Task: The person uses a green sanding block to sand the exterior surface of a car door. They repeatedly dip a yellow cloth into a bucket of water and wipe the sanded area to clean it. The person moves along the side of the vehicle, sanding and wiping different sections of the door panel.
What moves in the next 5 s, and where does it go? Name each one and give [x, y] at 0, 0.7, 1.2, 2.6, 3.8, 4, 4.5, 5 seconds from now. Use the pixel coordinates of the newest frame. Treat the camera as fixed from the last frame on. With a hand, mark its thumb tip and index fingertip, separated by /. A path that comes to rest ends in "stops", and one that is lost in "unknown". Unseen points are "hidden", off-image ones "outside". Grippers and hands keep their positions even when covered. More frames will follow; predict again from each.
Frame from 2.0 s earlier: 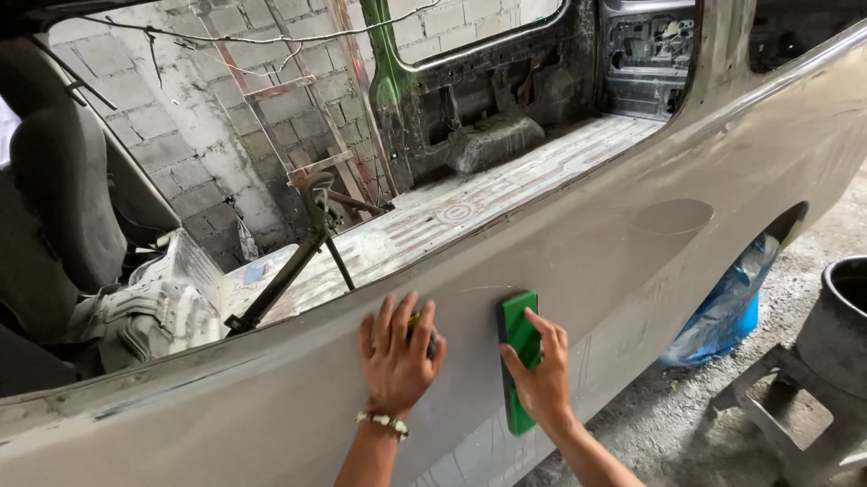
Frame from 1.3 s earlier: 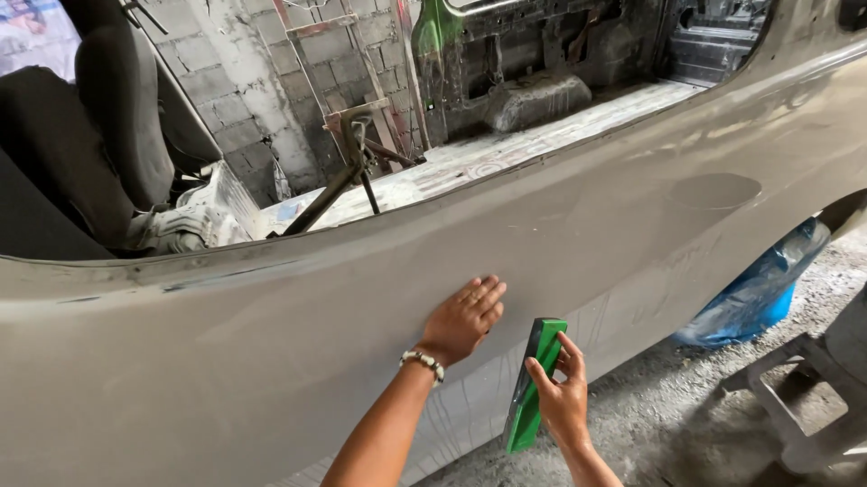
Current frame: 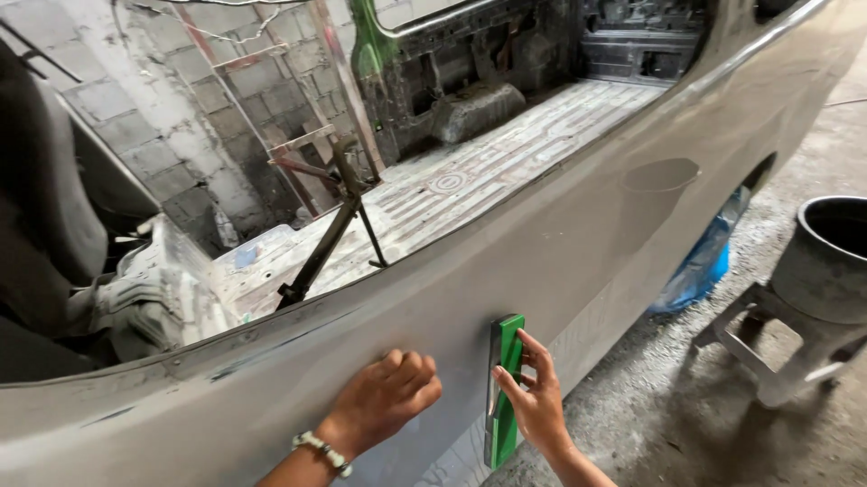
green sanding block: [504, 391] [539, 380] [485, 348] [457, 388] [433, 437] [431, 440] [433, 441] [459, 425]
left hand: [411, 385]/[421, 383] [532, 266]/[526, 268] [412, 365]/[412, 336] [441, 342]/[435, 305] [461, 338]/[462, 316] [459, 340]/[461, 320] [461, 346]/[465, 327] [465, 348]/[467, 328]
right hand: [495, 372]/[520, 332] [550, 351]/[568, 325] [465, 348]/[486, 306] [467, 365]/[498, 340] [454, 406]/[489, 397] [449, 406]/[487, 404] [448, 416]/[486, 408] [475, 396]/[506, 393]

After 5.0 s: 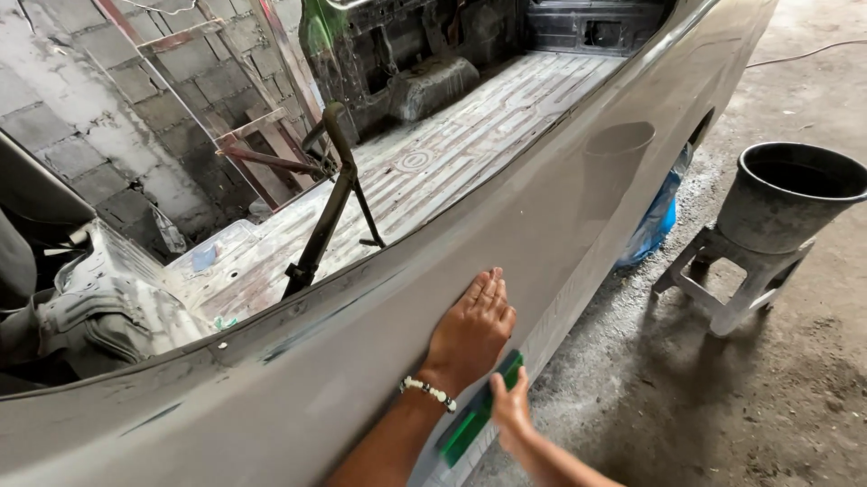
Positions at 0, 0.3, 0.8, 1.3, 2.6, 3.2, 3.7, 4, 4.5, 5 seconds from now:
green sanding block: [481, 409] [500, 375] [461, 335] [512, 314] [517, 282] [517, 285] [507, 282] [505, 291] [522, 264] [443, 328]
small yellow and dark wiping cloth: hidden hidden hidden hidden hidden hidden hidden hidden [420, 348] [409, 332]
left hand: [502, 325]/[500, 304] [491, 403]/[493, 367] [450, 420]/[444, 409] [456, 420]/[450, 402] [519, 328]/[495, 273] [509, 319]/[489, 279] [519, 330]/[508, 290] [508, 354]/[501, 299] [439, 341]/[434, 314] [422, 315]/[412, 296]
right hand: [495, 376]/[522, 368] [505, 351]/[527, 335] [458, 342]/[478, 303] [509, 321]/[527, 274] [514, 289]/[534, 237] [515, 292]/[530, 241] [506, 302]/[515, 251] [489, 309]/[509, 254] [510, 256]/[543, 220] [445, 326]/[460, 282]

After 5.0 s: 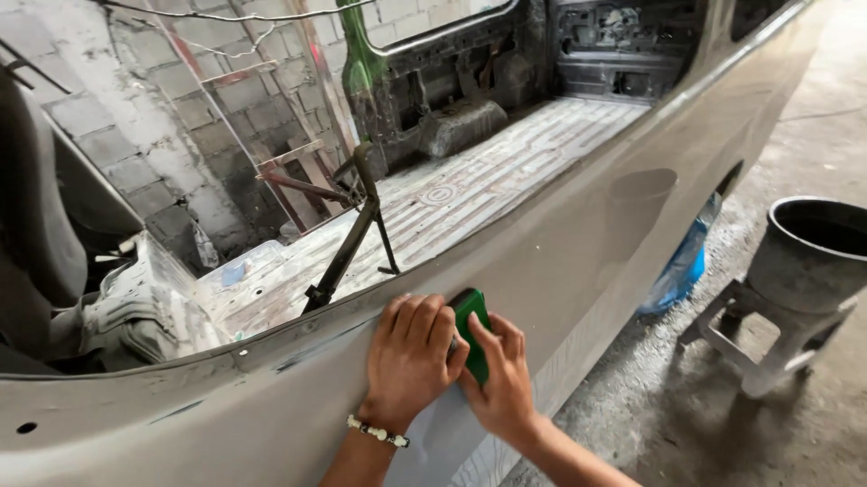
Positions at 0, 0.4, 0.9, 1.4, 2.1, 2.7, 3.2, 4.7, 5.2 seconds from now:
green sanding block: [473, 345] [483, 351] [524, 342] [506, 396] [379, 413] outside outside [371, 482] [422, 476]
small yellow and dark wiping cloth: [443, 345] [436, 332] [430, 351] hidden hidden hidden hidden hidden [326, 443]
left hand: [456, 330]/[448, 312] [447, 330]/[466, 306] [438, 363]/[447, 347] [379, 380]/[370, 382] [321, 396]/[310, 396] [446, 312]/[441, 307] [320, 375]/[317, 361] [336, 475]/[343, 424] [361, 474]/[367, 443]
right hand: [474, 344]/[491, 303] [470, 350]/[496, 307] [503, 341]/[532, 300] [487, 392]/[509, 342] [369, 415]/[389, 368] [433, 458]/[469, 414] outside/[357, 449] [375, 470]/[403, 432] [432, 446]/[468, 421]

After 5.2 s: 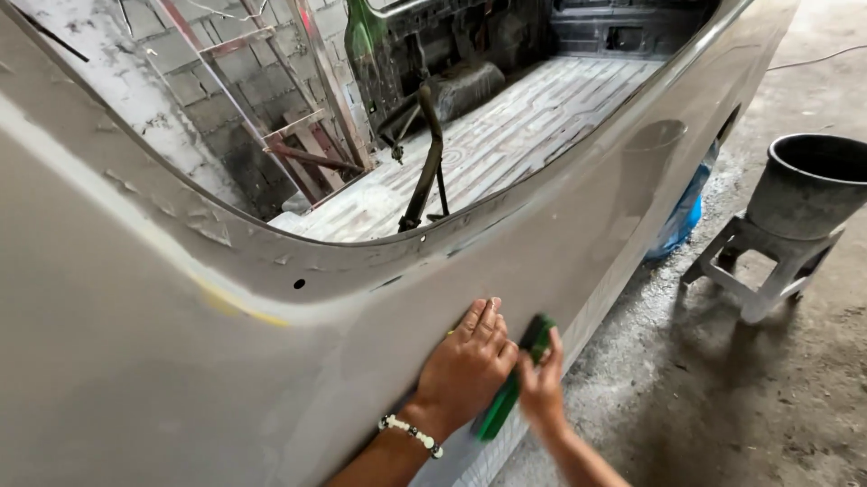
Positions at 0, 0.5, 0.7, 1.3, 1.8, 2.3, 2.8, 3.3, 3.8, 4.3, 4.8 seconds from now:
green sanding block: [515, 379] [514, 386] [465, 444] [483, 439] [473, 433] [452, 282] [396, 349] [387, 378] [436, 321] [470, 318] [482, 301]
small yellow and dark wiping cloth: [461, 338] [469, 341] [470, 338] [472, 346] [464, 351] [395, 459] [379, 467] [380, 476] [385, 485] [345, 360] [376, 339]
left hand: [501, 357]/[498, 333] [504, 366]/[497, 351] [505, 367]/[497, 350] [507, 372]/[501, 356] [497, 387]/[493, 367] [414, 429]/[405, 430] [393, 442]/[380, 436] [396, 449]/[381, 446] [398, 455]/[388, 451] [377, 331]/[370, 323] [390, 306]/[382, 302]
right hand: [523, 351]/[549, 329] [525, 357]/[546, 346] [485, 407]/[514, 383] [499, 408]/[525, 389] [495, 401]/[517, 369] [430, 311]/[449, 267] [392, 379]/[389, 346] [376, 405]/[369, 377] [411, 339]/[425, 291] [458, 331]/[458, 276] [468, 324]/[476, 270]

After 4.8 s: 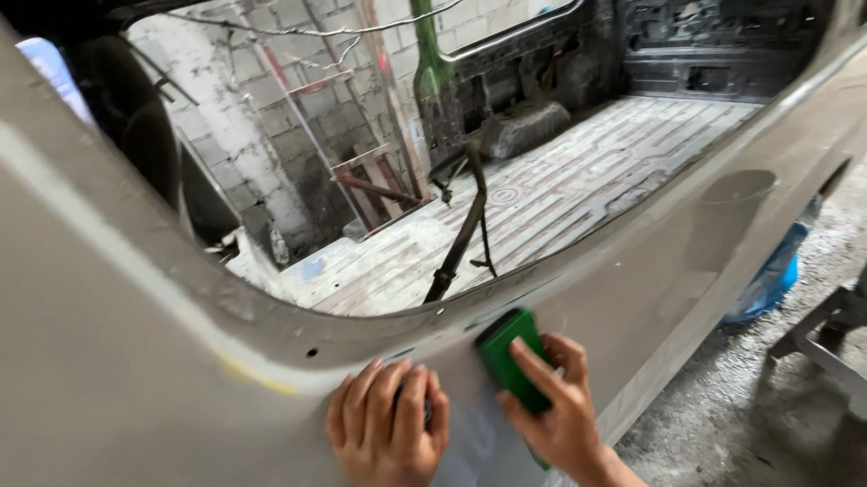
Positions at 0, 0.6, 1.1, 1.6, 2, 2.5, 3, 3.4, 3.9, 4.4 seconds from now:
green sanding block: [520, 375] [530, 372] [529, 351] [628, 301] [645, 278] [630, 275] [676, 212] [727, 180] [762, 147] [764, 133]
small yellow and dark wiping cloth: [409, 405] hidden hidden hidden hidden hidden [596, 243] [636, 216] [681, 187] [722, 160]
left hand: [426, 373]/[419, 369] [488, 366]/[485, 359] [487, 373]/[481, 353] [543, 334]/[539, 319] [612, 296]/[609, 276] [631, 264]/[626, 245] [648, 219]/[642, 212] [698, 196]/[691, 187] [735, 160]/[730, 150] [745, 146]/[746, 135]
right hand: [504, 395]/[517, 342] [523, 368]/[543, 320] [524, 345]/[533, 304] [623, 276]/[649, 240] [633, 264]/[661, 228] [628, 285]/[635, 245] [666, 206]/[687, 172] [715, 174]/[735, 142] [742, 150]/[765, 114] [756, 136]/[780, 103]

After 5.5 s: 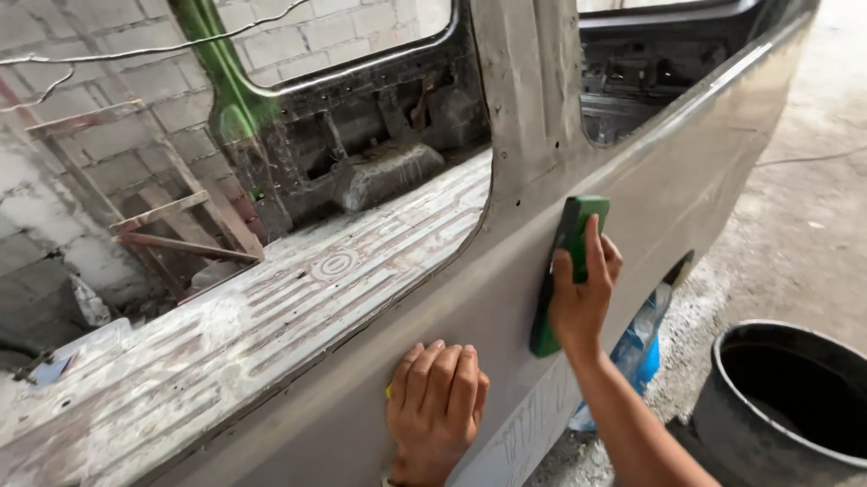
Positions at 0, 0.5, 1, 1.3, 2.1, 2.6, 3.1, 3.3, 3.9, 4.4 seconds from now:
green sanding block: [569, 276] [586, 246] [590, 232] [608, 219] [599, 259] [607, 245] [662, 172] [645, 186] [680, 162] [645, 214]
small yellow and dark wiping cloth: [397, 391] [497, 298] [504, 279] [503, 276] [533, 270] [542, 257] [593, 177] [594, 176] [595, 172] hidden
left hand: [469, 359]/[466, 348] [561, 282]/[557, 267] [562, 267]/[560, 254] [564, 267]/[563, 257] [593, 273]/[594, 255] [598, 247]/[600, 230] [646, 170]/[650, 155] [649, 179]/[652, 155] [648, 174]/[651, 158] [621, 242]/[622, 228]
right hand: [561, 255]/[593, 220] [574, 241]/[599, 203] [573, 240]/[594, 201] [595, 208]/[620, 173] [593, 247]/[619, 217] [597, 240]/[624, 204] [652, 158]/[681, 128] [637, 197]/[660, 165] [663, 154]/[691, 130] [630, 205]/[660, 176]

